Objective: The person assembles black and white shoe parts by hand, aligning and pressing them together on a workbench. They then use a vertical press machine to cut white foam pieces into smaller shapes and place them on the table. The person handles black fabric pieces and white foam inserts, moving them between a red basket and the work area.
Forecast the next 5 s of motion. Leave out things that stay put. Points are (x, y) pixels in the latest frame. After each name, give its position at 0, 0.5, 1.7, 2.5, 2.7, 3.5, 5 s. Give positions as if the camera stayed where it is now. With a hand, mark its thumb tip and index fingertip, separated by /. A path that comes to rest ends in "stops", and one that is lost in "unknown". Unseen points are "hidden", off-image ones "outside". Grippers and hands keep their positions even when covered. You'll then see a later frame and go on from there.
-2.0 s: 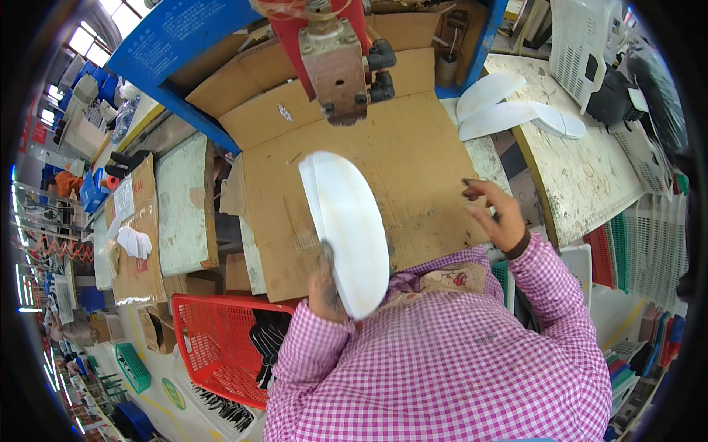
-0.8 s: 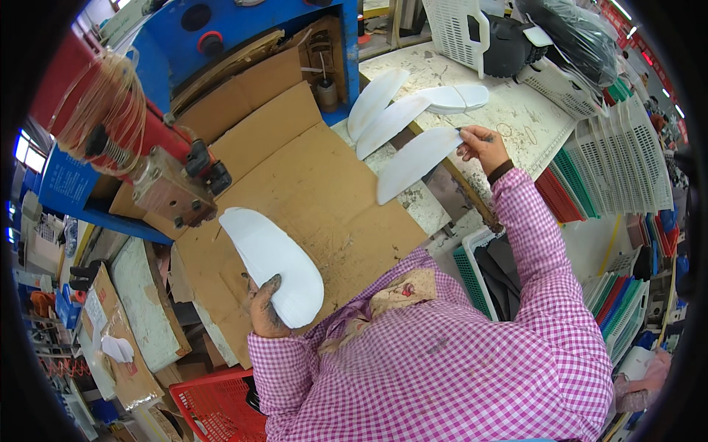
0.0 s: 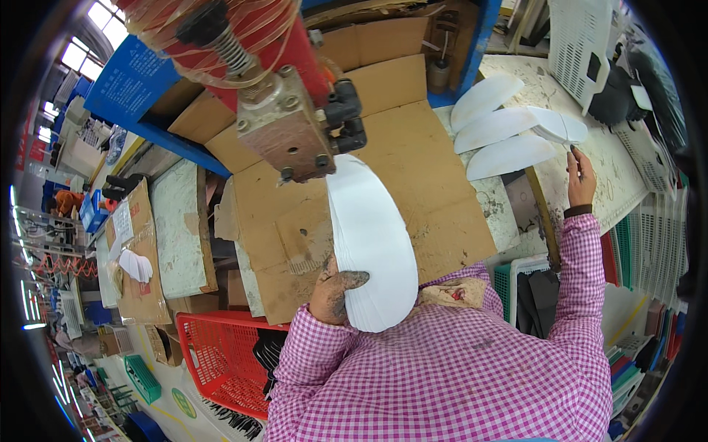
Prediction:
stack of white foam pieces: (373, 243) (314, 194) (341, 237) (365, 245) (360, 232) (339, 253) (353, 236)
white half-oval foam piece: hidden hidden (436, 184) (517, 190) stops
left hand: (362, 277)/(363, 237) (296, 177)/(293, 158) (344, 256)/(330, 221) (351, 289)/(355, 243) (349, 259)/(346, 219) (331, 288)/(328, 249) (328, 241)/(353, 230)
right hand: (569, 155)/(571, 148) (542, 153)/(545, 138) (511, 207)/(508, 202) (583, 181)/(582, 175) (578, 175)/(578, 167) (486, 235)/(488, 213) (571, 227)/(570, 224)

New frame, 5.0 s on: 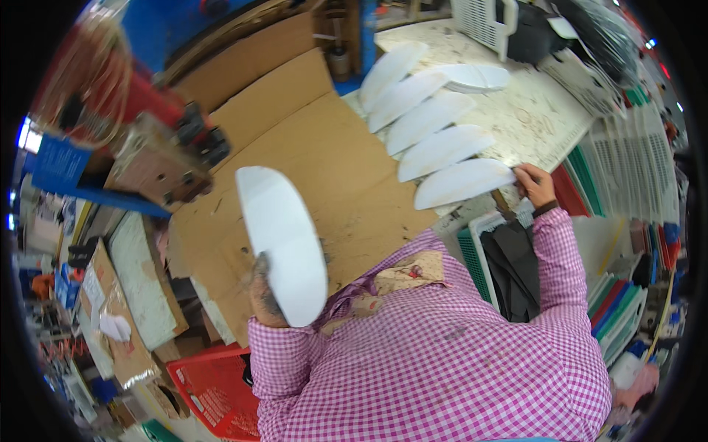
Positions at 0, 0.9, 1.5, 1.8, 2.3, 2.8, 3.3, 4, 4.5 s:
stack of white foam pieces: (283, 241) (242, 206) (289, 258) (249, 209) (272, 203) (287, 203) (289, 206) (283, 223) (259, 239)
white half-oval foam piece: hidden hidden hidden hidden (275, 198) (486, 122) (510, 155) stops
left hand: (259, 252)/(284, 235) (202, 191)/(223, 168) (269, 279)/(279, 260) (232, 217)/(244, 196) (251, 221)/(267, 195) (270, 213)/(289, 182) (274, 218)/(294, 192) (245, 231)/(275, 209) (235, 257)/(259, 239)
right hand: (515, 172)/(514, 169) (491, 137)/(486, 128) (444, 183)/(442, 175) (417, 220)/(410, 198) (331, 252)/(336, 231) (518, 180)/(516, 172) (536, 200)/(529, 200) (543, 154)/(543, 143) (494, 163)/(491, 148)

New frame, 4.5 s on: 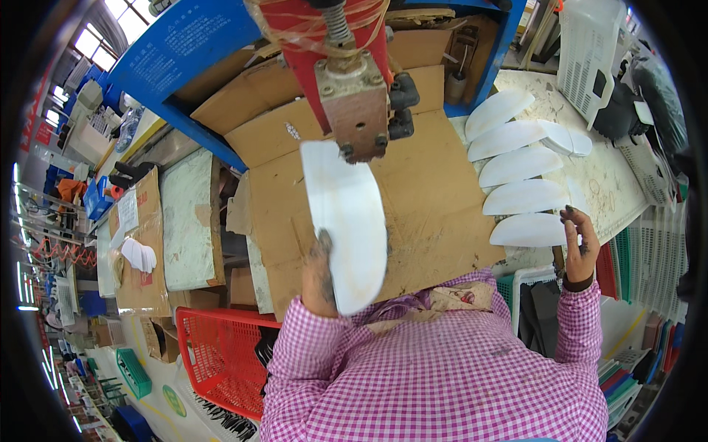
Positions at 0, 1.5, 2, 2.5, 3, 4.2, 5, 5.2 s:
stack of white foam pieces: (348, 223) (384, 201) (380, 232) (360, 190) (358, 260) (469, 203) (382, 227) (379, 245)
white half-oval foam piece: hidden hidden hidden hidden hidden (551, 162) (609, 214) (609, 211)
left hand: (322, 232)/(345, 223) (368, 208)/(386, 188) (355, 247)/(390, 230) (310, 155)/(345, 140) (331, 273)/(352, 261) (468, 208)/(469, 189) (378, 237)/(376, 220) (372, 260)/(364, 239)
right hand: (568, 222)/(569, 209) (600, 252)/(598, 249) (615, 258)/(613, 258) (628, 240)/(629, 238) (616, 229)/(619, 220) (580, 237)/(581, 229) (608, 250)/(606, 248) (612, 250)/(615, 252)

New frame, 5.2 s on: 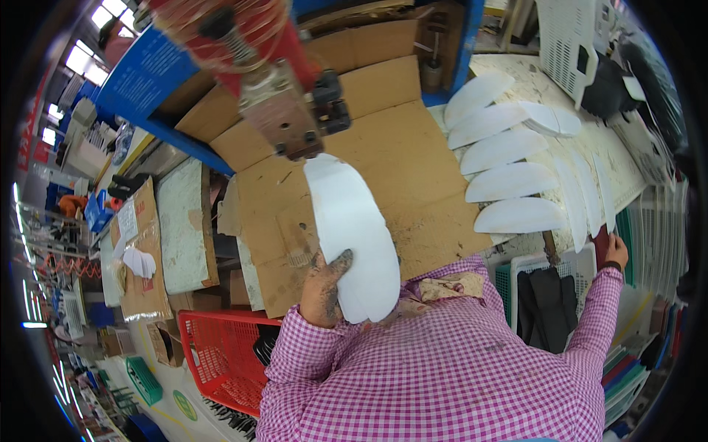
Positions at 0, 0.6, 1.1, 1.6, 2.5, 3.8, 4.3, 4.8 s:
stack of white foam pieces: (355, 238) (356, 215) (329, 207) (345, 205) (368, 197) (357, 236) (328, 182) (336, 251)
left hand: (347, 253)/(341, 232) (320, 203)/(340, 202) (299, 210)/(314, 205) (320, 207)/(353, 189) (346, 196)/(374, 180) (321, 251)/(370, 235) (274, 151)/(311, 129) (300, 259)/(350, 245)
right hand: (611, 233)/(615, 235) (624, 218)/(630, 218) (599, 187)/(607, 175) (435, 267)/(439, 238) (626, 224)/(627, 220) (635, 235)/(636, 235) (646, 211)/(648, 207) (600, 192)/(600, 177)

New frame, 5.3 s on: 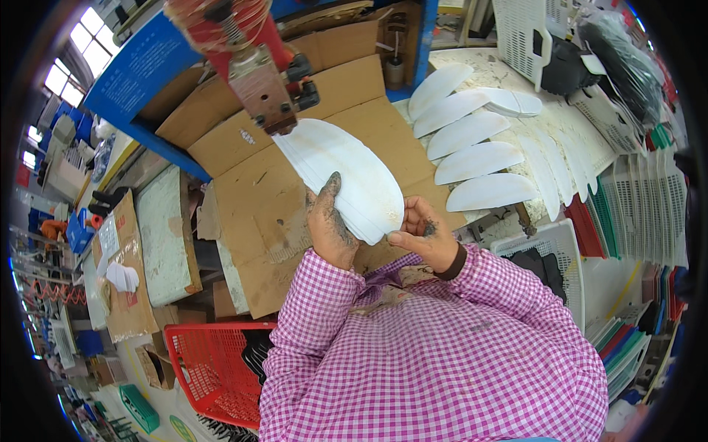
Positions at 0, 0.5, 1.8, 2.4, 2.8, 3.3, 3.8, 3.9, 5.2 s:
stack of white foam pieces: (346, 179) (365, 168) (336, 215) (287, 174) (320, 232) (327, 181) (323, 183) (322, 182) (321, 199)
white half-oval foam piece: (350, 176) (531, 120) (595, 154) stops
white half-oval foam piece: hidden hidden hidden hidden hidden (333, 178) (487, 60) (498, 53) (493, 80)
left hand: (333, 179)/(330, 162) (361, 168)/(363, 153) (309, 226)/(334, 216) (254, 159)/(274, 152) (296, 236)/(307, 232) (315, 177)/(320, 165) (308, 177)/(322, 169) (308, 177)/(322, 170) (290, 202)/(318, 191)
right hand: (392, 236)/(395, 208) (564, 172)/(564, 169) (620, 200)/(623, 203) (606, 136)/(609, 128) (504, 185)/(504, 160) (382, 227)/(383, 210) (522, 106)/(520, 101) (528, 96)/(527, 93) (521, 119)/(520, 118)

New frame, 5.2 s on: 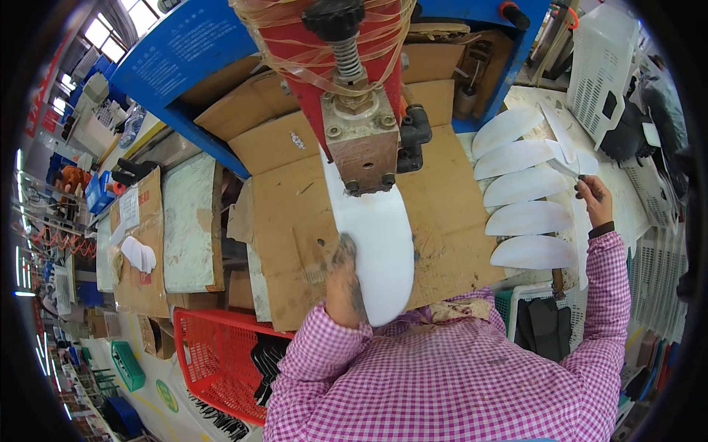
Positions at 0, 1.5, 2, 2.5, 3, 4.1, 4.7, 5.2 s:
stack of white foam pieces: (376, 238) (368, 226) (361, 234) (372, 263) (361, 205) (392, 239) (389, 216) (378, 219)
white half-oval foam piece: hidden (551, 139) (582, 151) stops
white half-oval foam piece: hidden hidden hidden hidden hidden (428, 214) (624, 189) (620, 215)
left hand: (343, 237)/(373, 226) (348, 217)/(370, 202) (343, 229)/(359, 214) (340, 270)/(392, 260) (308, 161)/(348, 148) (381, 223)/(395, 208) (384, 214)/(397, 206) (375, 218)/(384, 210)
right hand: (578, 182)/(577, 179) (571, 199)/(570, 189) (583, 171)/(588, 174) (603, 176)/(607, 183) (601, 168)/(600, 168) (485, 266)/(484, 254) (618, 216)/(618, 216) (621, 243)/(622, 243)

